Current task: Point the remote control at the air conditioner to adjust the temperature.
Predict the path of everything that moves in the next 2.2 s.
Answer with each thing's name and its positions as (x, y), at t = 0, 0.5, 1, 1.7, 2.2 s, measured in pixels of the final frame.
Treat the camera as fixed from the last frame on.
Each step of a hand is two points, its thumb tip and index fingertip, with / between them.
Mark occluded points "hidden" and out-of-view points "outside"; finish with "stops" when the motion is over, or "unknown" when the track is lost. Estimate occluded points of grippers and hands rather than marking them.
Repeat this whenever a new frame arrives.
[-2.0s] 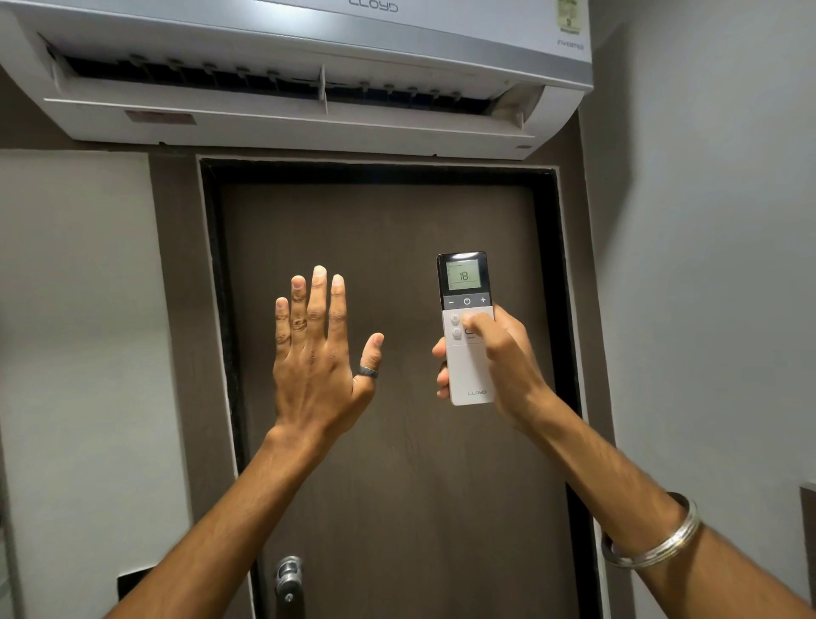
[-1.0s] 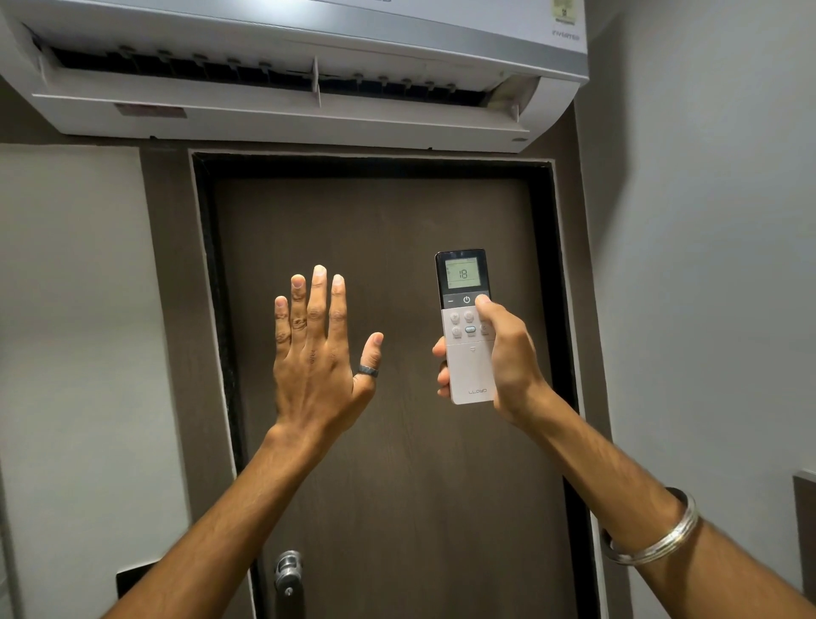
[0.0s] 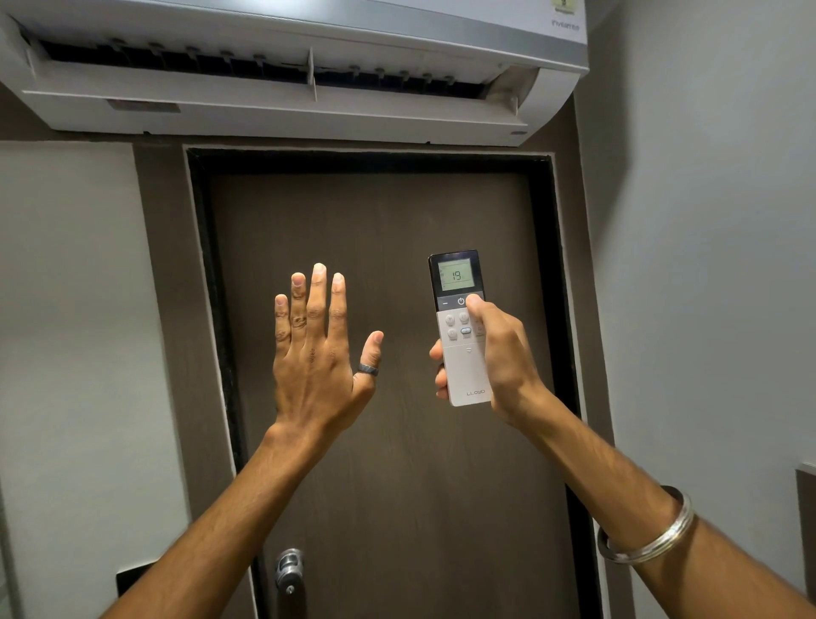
left hand: (371, 330)/(328, 275) (374, 329)/(330, 274) (384, 329)/(341, 274) (392, 323)/(349, 268) (391, 315)/(347, 258)
right hand: (468, 299)/(445, 324) (469, 297)/(446, 325) (477, 296)/(451, 321) (486, 295)/(460, 320) (451, 294)/(456, 313)

